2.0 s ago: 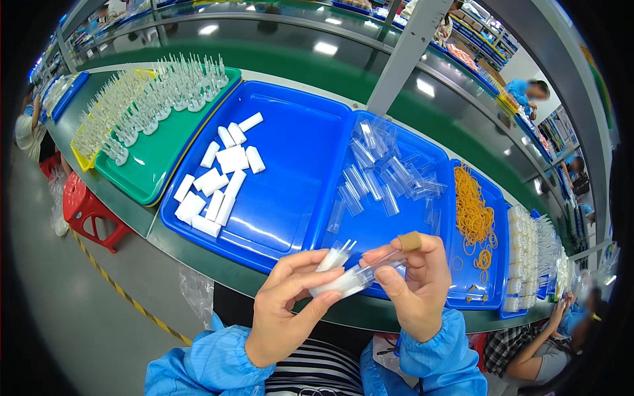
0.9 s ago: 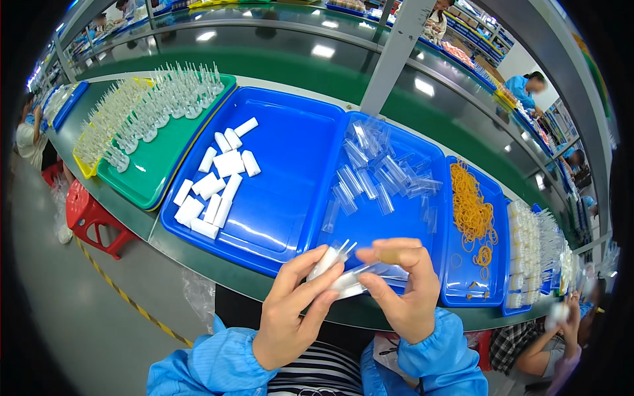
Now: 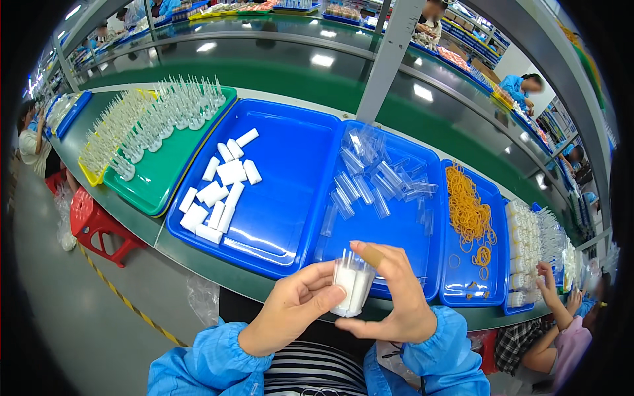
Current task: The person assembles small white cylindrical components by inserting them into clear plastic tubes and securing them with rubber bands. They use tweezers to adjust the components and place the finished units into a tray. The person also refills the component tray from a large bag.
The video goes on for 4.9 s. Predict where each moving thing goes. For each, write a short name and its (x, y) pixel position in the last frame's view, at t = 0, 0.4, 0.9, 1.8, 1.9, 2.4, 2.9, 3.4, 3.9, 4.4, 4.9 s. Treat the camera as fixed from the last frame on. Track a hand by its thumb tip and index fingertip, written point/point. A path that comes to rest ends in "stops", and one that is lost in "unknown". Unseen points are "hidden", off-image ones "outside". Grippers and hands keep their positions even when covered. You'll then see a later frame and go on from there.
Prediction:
white cylindrical pronged assembly: (352, 287) (346, 298) (353, 312) (319, 289) (312, 285) (312, 245) (324, 265) (367, 330) (359, 303) (352, 305) (358, 303)
orange rubber band: hidden hidden hidden (474, 240) (457, 236) (366, 262) (358, 251) (387, 271) (351, 319) (360, 312) (370, 304)
left hand: (342, 291)/(348, 267) (368, 311)/(368, 284) (372, 330)/(370, 298) (355, 317)/(338, 290) (341, 310)/(330, 285) (354, 256)/(338, 250) (353, 288)/(343, 271) (387, 331)/(391, 303) (357, 306)/(355, 235) (362, 302)/(367, 306) (355, 292)/(357, 236)
right hand: (342, 319)/(356, 260) (347, 317)/(349, 278) (353, 322)/(356, 291) (472, 239)/(473, 240) (469, 236)/(468, 234) (392, 270)/(388, 259) (374, 295)/(378, 256) (405, 222)/(416, 181) (339, 342)/(351, 269) (358, 365)/(343, 348) (344, 328)/(360, 275)

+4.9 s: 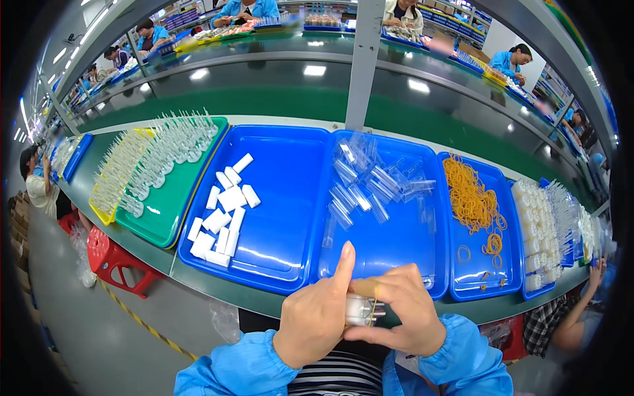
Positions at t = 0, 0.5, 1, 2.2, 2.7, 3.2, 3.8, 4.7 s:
white cylindrical pronged assembly: (361, 310) (350, 287) (368, 313) (357, 309) (364, 312) (367, 311) (356, 303) (342, 308)
orange rubber band: (372, 310) (351, 295) (368, 312) (358, 312) (364, 317) (368, 311) (354, 307) (340, 313)
dark metal tweezers: (413, 280) (413, 280) (413, 280) (413, 280) (413, 280) (413, 280) (413, 280) (421, 247)
left hand: (360, 299)/(350, 246) (369, 304)/(361, 263) (363, 345)/(350, 278) (356, 316)/(357, 281) (364, 324)/(364, 285) (361, 337)/(354, 292) (355, 325)/(349, 282) (355, 323)/(350, 289)
right hand: (350, 335)/(358, 283) (371, 322)/(379, 261) (372, 334)/(377, 283) (367, 329)/(369, 280) (371, 331)/(374, 285) (384, 328)/(383, 285) (393, 283)/(390, 259) (417, 251)/(423, 240)

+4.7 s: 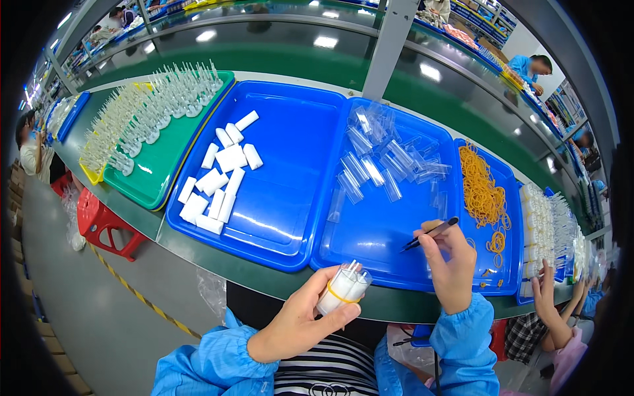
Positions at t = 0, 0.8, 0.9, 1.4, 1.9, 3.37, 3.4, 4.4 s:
white cylindrical pronged assembly: (344, 291) (352, 299) (352, 299) (355, 300) (359, 300) (360, 299) (360, 299) (357, 294)
orange rubber band: (341, 296) (349, 304) (349, 303) (351, 303) (352, 304) (353, 303) (353, 303) (357, 298)
dark metal tweezers: (431, 234) (417, 258) (422, 269) (419, 265) (431, 265) (420, 262) (421, 263) (397, 243)
left hand: (357, 309)/(353, 270) (363, 319)/(362, 282) (363, 318)/(361, 281) (367, 319)/(363, 280) (365, 322)/(360, 272) (366, 320)/(360, 270) (367, 320)/(359, 270) (357, 299)/(369, 271)
right hand: (427, 237)/(435, 226) (411, 265)/(410, 250) (407, 275)/(411, 256) (408, 272)/(411, 256) (425, 265)/(426, 252) (413, 264)/(413, 250) (412, 266)/(413, 252) (382, 315)/(404, 251)

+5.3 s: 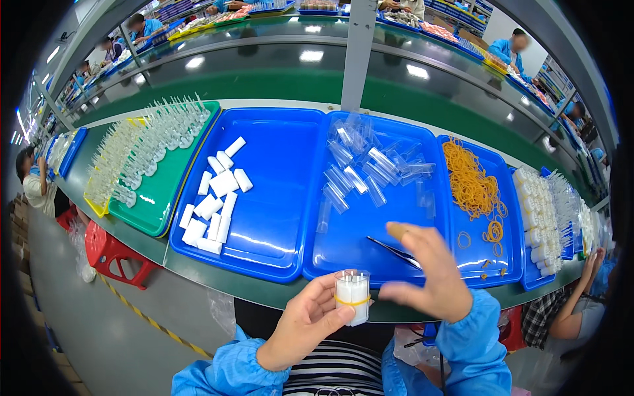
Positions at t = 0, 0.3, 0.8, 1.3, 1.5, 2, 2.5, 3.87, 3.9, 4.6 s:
white cylindrical pronged assembly: (353, 298) (351, 295) (356, 301) (356, 304) (357, 303) (352, 306) (395, 297) hidden hidden hidden
orange rubber band: (353, 302) (349, 303) (351, 305) (352, 307) (353, 306) (347, 311) (391, 293) hidden hidden hidden
dark metal tweezers: (395, 251) (393, 246) (409, 251) (407, 257) (412, 284) (394, 243) (385, 247) (385, 247) (385, 247) hidden
pile of white wedge pieces: (215, 198) (215, 198) (215, 198) (215, 198) (215, 198) (215, 198) (215, 198) (215, 198) (215, 198) (230, 225)
left hand: (353, 307)/(352, 273) (361, 312)/(355, 269) (364, 320)/(354, 270) (367, 323)/(353, 270) (367, 321)/(353, 269) (363, 326)/(349, 273) (359, 325)/(352, 270) (271, 276)/(269, 258) (261, 272)/(254, 254) (230, 256)/(190, 224)
right hand: (384, 295)/(394, 238) (406, 253)/(408, 242) (404, 261)/(408, 248) (397, 273)/(402, 259) (392, 286)/(396, 272) (397, 251)/(399, 240) (403, 308)/(413, 270) (412, 260)/(407, 238) (390, 257)/(380, 234) (256, 220)/(248, 192)

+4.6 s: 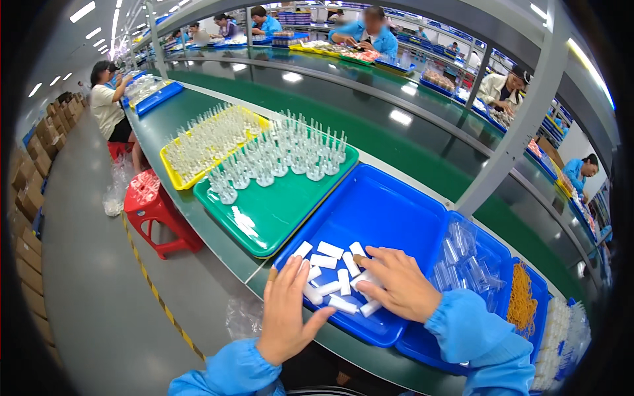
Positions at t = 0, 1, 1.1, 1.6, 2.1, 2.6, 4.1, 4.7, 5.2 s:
clear pronged holder: hidden (268, 203) (280, 203) (370, 355) (350, 343) (352, 338) (344, 327) (353, 345) (342, 308)
white wedge piece: hidden (391, 282) (400, 285) (401, 329) (359, 342) (363, 338) (356, 327) hidden hidden
white wedge piece: hidden (386, 263) (386, 263) (386, 263) (386, 263) (387, 255) (346, 323) hidden hidden
white wedge piece: hidden (380, 301) (380, 301) (380, 301) (380, 301) (380, 301) (383, 281) (367, 343) hidden
left hand: (326, 304)/(305, 263) (269, 211)/(273, 200) (278, 221)/(283, 210) (358, 369)/(369, 362) (345, 362)/(347, 355) (348, 359)/(354, 355) (339, 348)/(350, 346) (347, 356)/(339, 349) (338, 329)/(347, 321)
right hand: (364, 282)/(363, 254) (398, 288)/(391, 274) (400, 291)/(397, 275) (414, 321)/(410, 307) (389, 305)/(386, 281) (388, 262)/(382, 247) (381, 292)/(381, 272) (366, 348)/(375, 307) (371, 316)/(371, 309)

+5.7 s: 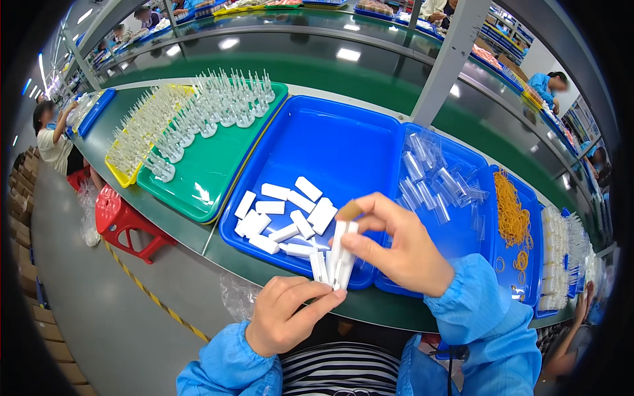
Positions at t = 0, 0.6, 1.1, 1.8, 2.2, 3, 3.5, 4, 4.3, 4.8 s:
clear pronged holder: (329, 273) (305, 265) (311, 260) (309, 261) (314, 258) (360, 285) (367, 285) (374, 289) (398, 285) (376, 272)
white wedge piece: (344, 241) (313, 261) hidden hidden hidden hidden hidden hidden hidden hidden
white wedge piece: (324, 220) (324, 220) (329, 222) (336, 225) (332, 252) (377, 267) (379, 282) hidden hidden hidden
left hand: (321, 306)/(340, 291) (311, 290)/(306, 284) (314, 287)/(317, 280) (314, 287)/(320, 281) (322, 284)/(329, 277) (350, 323)/(367, 307) (346, 323)/(369, 308) (352, 312)/(366, 304) (383, 321)/(395, 288) (367, 291)/(366, 272)
right hand: (347, 238)/(346, 216) (342, 225)/(331, 203) (331, 226)/(320, 213) (336, 231)/(326, 210) (334, 267)/(323, 237) (367, 251)/(360, 242) (372, 280)/(368, 255) (382, 302)/(379, 289) (404, 299)/(404, 280) (439, 250)/(439, 244)

